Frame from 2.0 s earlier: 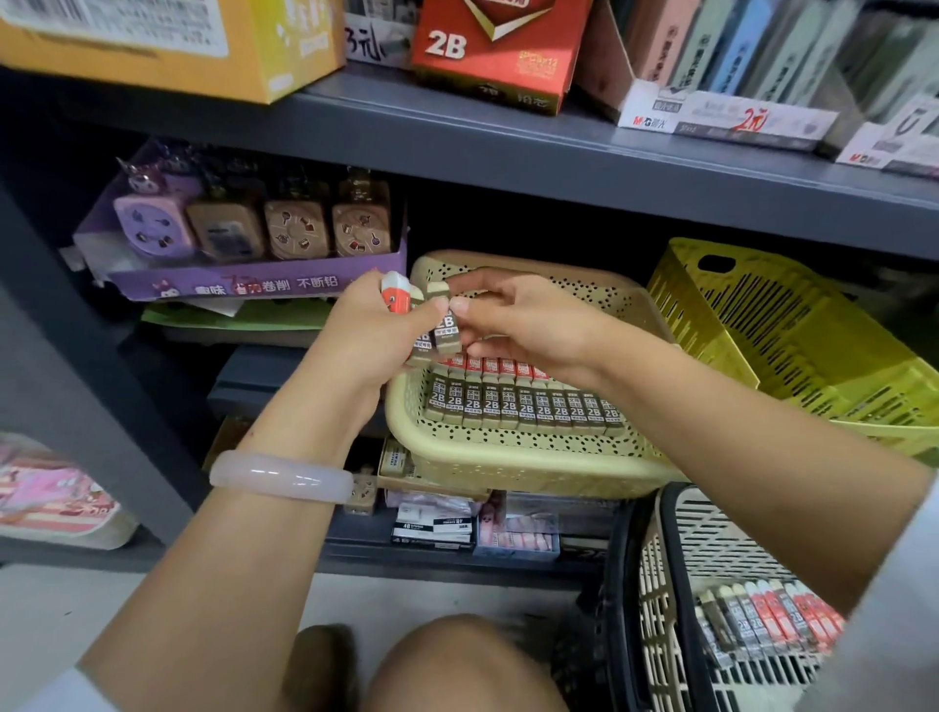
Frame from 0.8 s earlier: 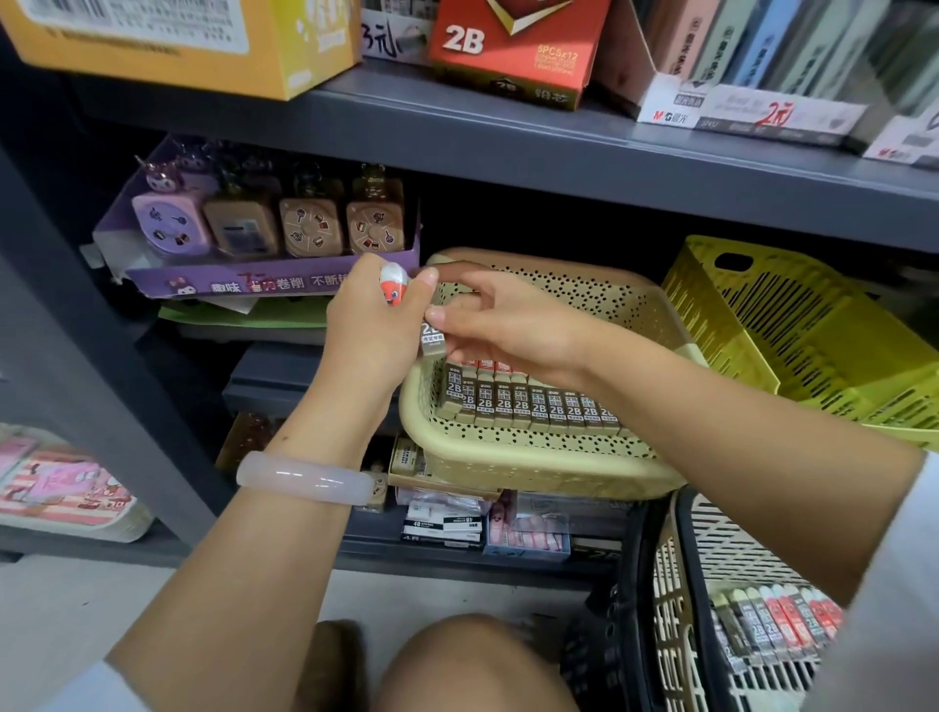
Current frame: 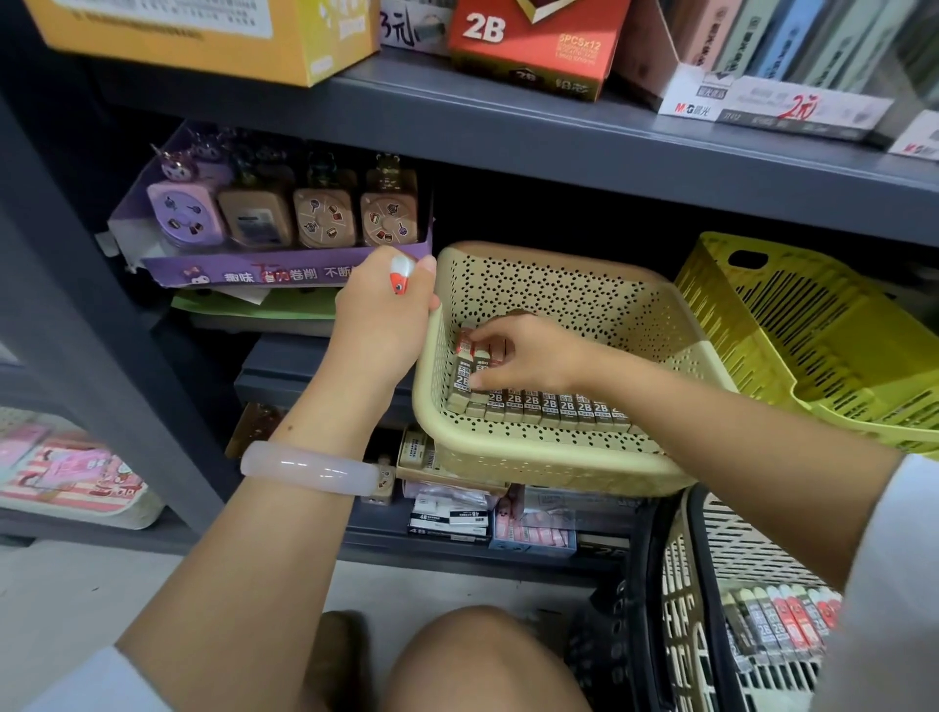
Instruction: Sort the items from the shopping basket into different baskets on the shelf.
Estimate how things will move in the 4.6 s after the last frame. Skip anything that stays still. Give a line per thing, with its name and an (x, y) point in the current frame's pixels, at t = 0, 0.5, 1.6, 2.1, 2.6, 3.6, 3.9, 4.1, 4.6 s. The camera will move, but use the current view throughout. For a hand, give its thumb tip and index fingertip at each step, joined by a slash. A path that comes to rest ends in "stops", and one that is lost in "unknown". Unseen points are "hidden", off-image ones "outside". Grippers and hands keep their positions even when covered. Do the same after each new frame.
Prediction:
red 2B eraser: (399, 276) (398, 270) (575, 357) stops
bunch of brown 2B erasers: (750, 622) (750, 622) (750, 622) (750, 622) (750, 622) (736, 613) stops
left hand: (423, 250)/(431, 279) (422, 253)/(429, 273) (508, 313)/(523, 296) (545, 319)/(561, 299) (874, 616)/(872, 605) (739, 623)/(736, 638) (747, 637)/(722, 632) (739, 628)/(719, 627) (760, 608)/(737, 607)
right hand: (461, 379)/(465, 330) (447, 401)/(458, 338) (568, 329)/(577, 332) (602, 312)/(594, 322) (821, 559)/(814, 575) (801, 627)/(755, 600) (813, 624)/(760, 601) stops

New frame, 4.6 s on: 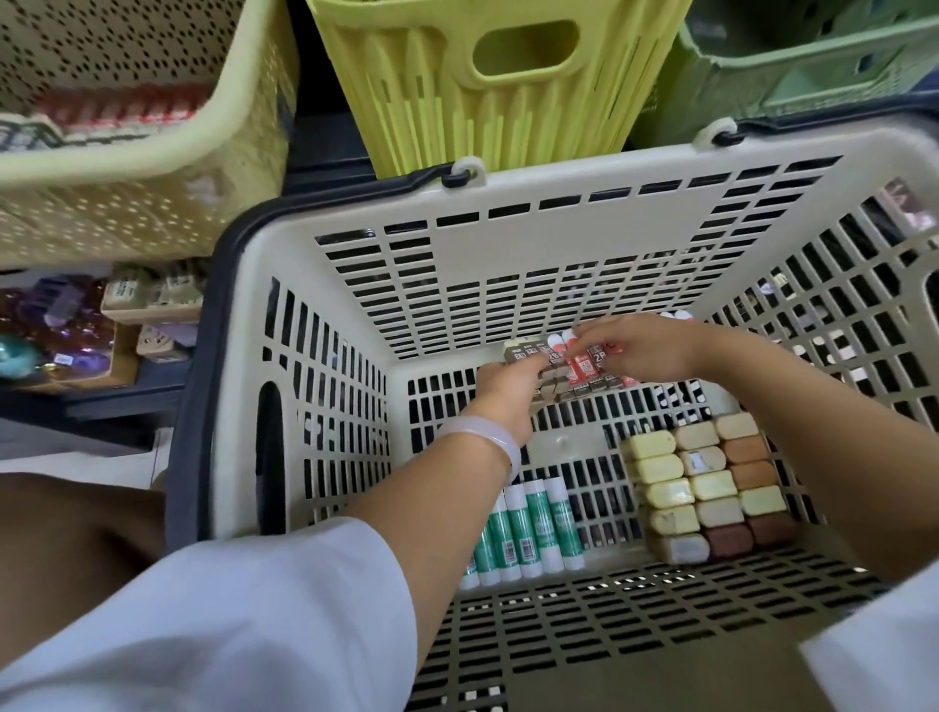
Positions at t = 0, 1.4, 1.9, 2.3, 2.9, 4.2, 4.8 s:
red 2B eraser: (578, 361) (574, 358) (480, 242) hidden (123, 13) outside outside
bunch of brown 2B erasers: (536, 367) (536, 365) (456, 270) (91, 60) outside outside outside
left hand: (550, 357)/(538, 363) (560, 346)/(540, 344) (507, 226)/(487, 209) outside outside outside outside
right hand: (595, 361)/(555, 352) (568, 347)/(537, 347) (489, 240)/(477, 212) outside outside outside outside

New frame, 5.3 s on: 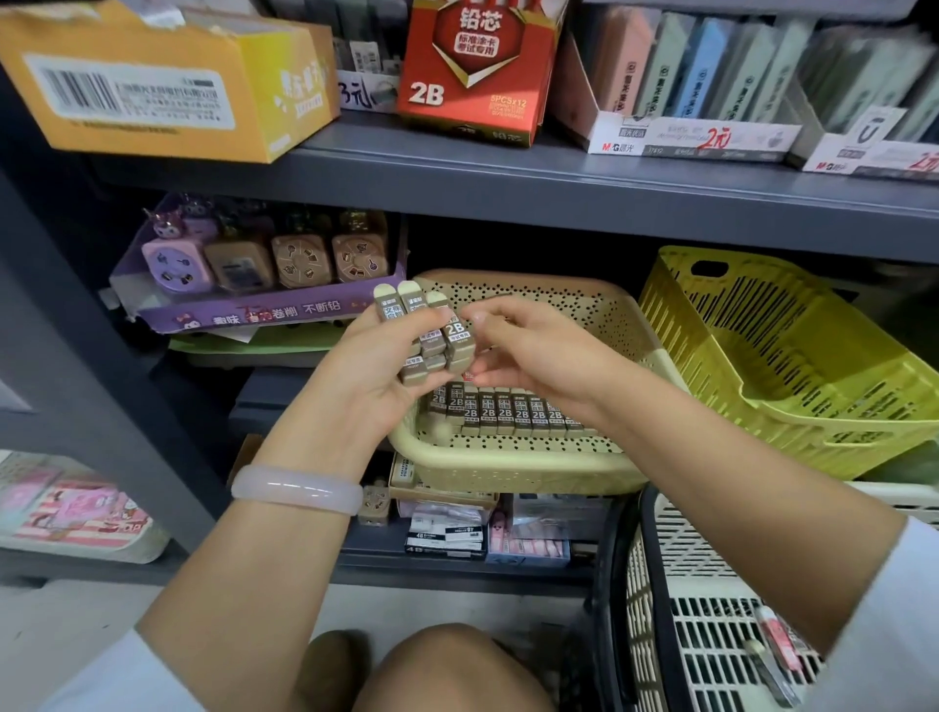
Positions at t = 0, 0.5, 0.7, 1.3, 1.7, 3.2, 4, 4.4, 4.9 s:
bunch of brown 2B erasers: (421, 332) (397, 324) (396, 325) (400, 327) (403, 326) (416, 327) (417, 332) (422, 333) (410, 332)
brown 2B eraser: (459, 339) (468, 432) (469, 436) (476, 397) (471, 406) stops
brown 2B eraser: hidden (430, 329) (429, 331) (434, 331) (439, 330) (489, 405) stops
brown 2B eraser: hidden hidden hidden hidden hidden (449, 345) (507, 403) stops
brown 2B eraser: hidden hidden hidden hidden hidden hidden hidden (442, 329) (531, 380)
left hand: (452, 316)/(444, 302) (425, 309)/(417, 294) (425, 313)/(417, 298) (428, 314)/(420, 297) (432, 312)/(425, 301) (451, 309)/(454, 306) (438, 314)/(441, 312) (462, 321)/(455, 322) (434, 319)/(432, 313)
right hand: (467, 321)/(452, 320) (478, 440)/(442, 430) (465, 443)/(439, 441) (467, 393)/(479, 394) (468, 349)/(473, 366) (441, 313)/(438, 317) (506, 382)/(507, 377) (444, 299)/(441, 307) (529, 361)/(534, 368)

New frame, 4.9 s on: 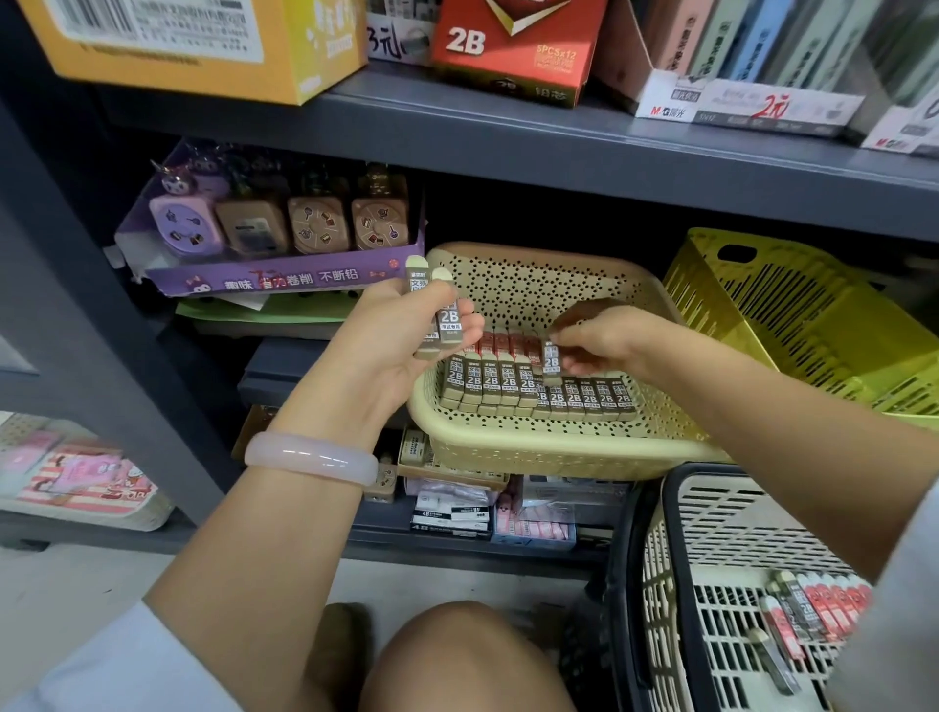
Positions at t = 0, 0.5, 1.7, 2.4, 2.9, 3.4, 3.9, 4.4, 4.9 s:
bunch of brown 2B erasers: (433, 305) (446, 304) (438, 318) (455, 317) (491, 338) hidden hidden hidden hidden
brown 2B eraser: (552, 361) (545, 384) stops
brown 2B eraser: (448, 311) (466, 310) (561, 382) stops
brown 2B eraser: hidden hidden hidden (458, 313) (523, 318) (582, 384) stops
brown 2B eraser: hidden hidden hidden hidden hidden (491, 335) (500, 334) (525, 341) (594, 386)
left hand: (459, 292)/(457, 286) (476, 288)/(468, 283) (441, 260)/(455, 278) (461, 278)/(475, 282) (530, 288)/(509, 302) (488, 303)/(503, 304) (506, 301)/(521, 294) (513, 307)/(518, 303) (517, 311)/(532, 307)
right hand: (550, 341)/(554, 349) (545, 350)/(543, 353) (546, 359)/(546, 354) (538, 408)/(523, 345) (524, 305)/(509, 310) (573, 349)/(580, 359) (568, 374)/(561, 365) (517, 325)/(504, 314) (588, 358)/(591, 350)

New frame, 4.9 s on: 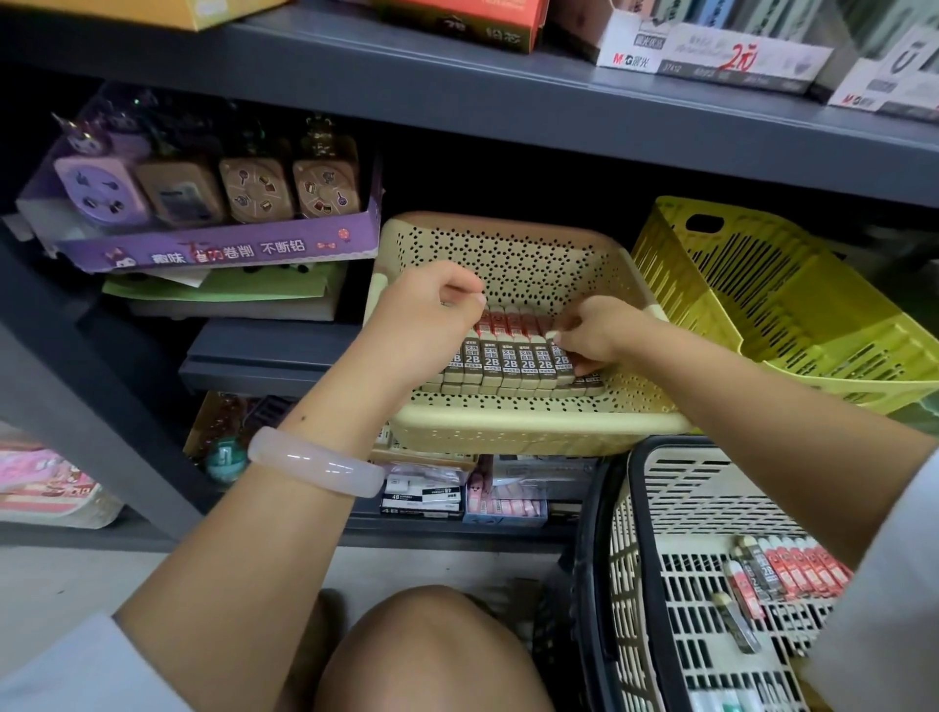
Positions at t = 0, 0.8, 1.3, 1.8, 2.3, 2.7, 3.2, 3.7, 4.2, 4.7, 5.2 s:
brown 2B eraser: hidden hidden hidden hidden hidden hidden hidden (720, 572) (707, 573) (730, 524) (794, 391)
bunch of brown and red erasers: hidden (853, 615) (853, 615) (853, 615) (853, 615) (803, 627) (773, 615) (798, 614) (787, 605) (921, 585) (856, 486)
red 2B eraser: hidden hidden hidden hidden hidden hidden hidden hidden hidden (801, 533) (724, 412)
left hand: (477, 282)/(492, 278) (707, 390)/(764, 395) (774, 532)/(792, 538) (730, 591)/(724, 592) (680, 586)/(694, 605) (690, 590)/(674, 594) (709, 599)/(671, 594) (728, 575)/(690, 585) (719, 555)/(711, 572) (826, 508)/(795, 500) (769, 379)/(737, 370)
right hand: (555, 332)/(559, 325) (684, 379)/(673, 395) (823, 567)/(810, 566) (818, 571)/(829, 559) (777, 574)/(779, 552) (764, 585)/(753, 570) (763, 585)/(762, 580) (749, 587)/(754, 584) (736, 573)/(711, 552) (802, 508)/(805, 520) (739, 333)/(706, 315)

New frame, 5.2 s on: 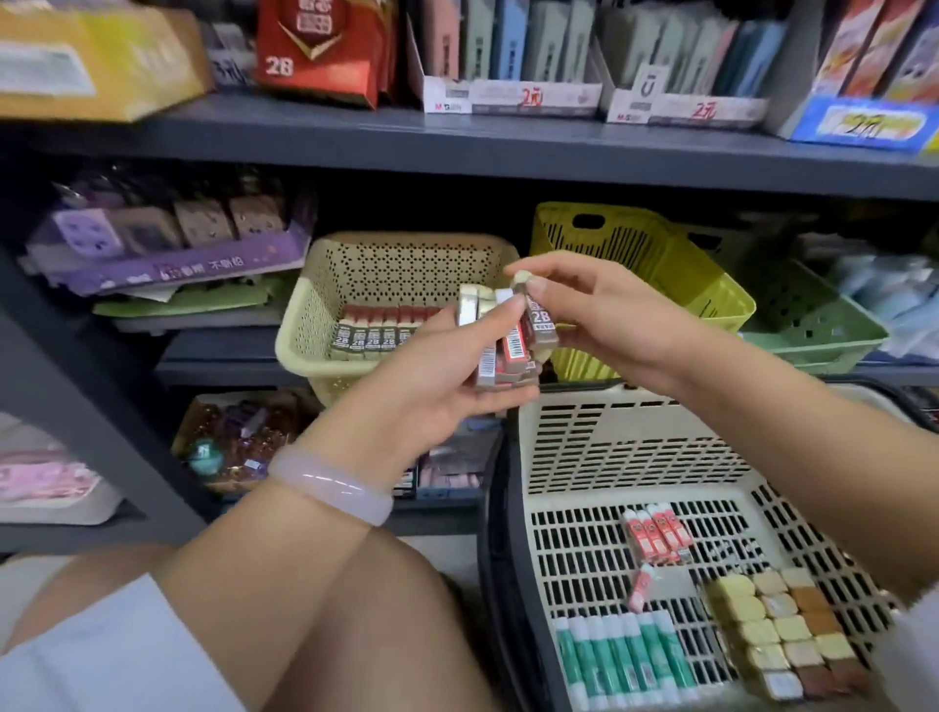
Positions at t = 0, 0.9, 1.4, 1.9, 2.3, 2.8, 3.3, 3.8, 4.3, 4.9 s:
brown 2B eraser: (536, 311) (476, 335) (473, 336) (464, 331) stops
bunch of brown and red erasers: (496, 338) (339, 289) (341, 290) (348, 291) (339, 289) (338, 292) (336, 288) (344, 301) stops
red 2B eraser: hidden hidden hidden (345, 276) (424, 284) (467, 303) (455, 301) (443, 300) (429, 298) (429, 298)
red 2B eraser: (514, 338) (343, 281) (346, 283) (352, 281) (345, 279) (344, 282) (349, 276) (370, 269) (479, 308) (436, 296)
left hand: (528, 308)/(526, 310) (347, 254)/(345, 265) (351, 255)/(346, 261) (357, 254)/(359, 264) (350, 253)/(354, 269) (350, 257)/(352, 270) (350, 239)/(360, 261) (347, 250)/(354, 263) (358, 256)/(358, 267) (356, 252)/(367, 268)
right hand: (518, 283)/(499, 273) (463, 330)/(464, 309) (466, 365)/(458, 328) (365, 266)/(356, 273) (432, 261)/(432, 265) (482, 315)/(478, 301) (343, 244)/(336, 261) (374, 243)/(366, 238) (475, 276)/(476, 283) (369, 257)/(364, 266)

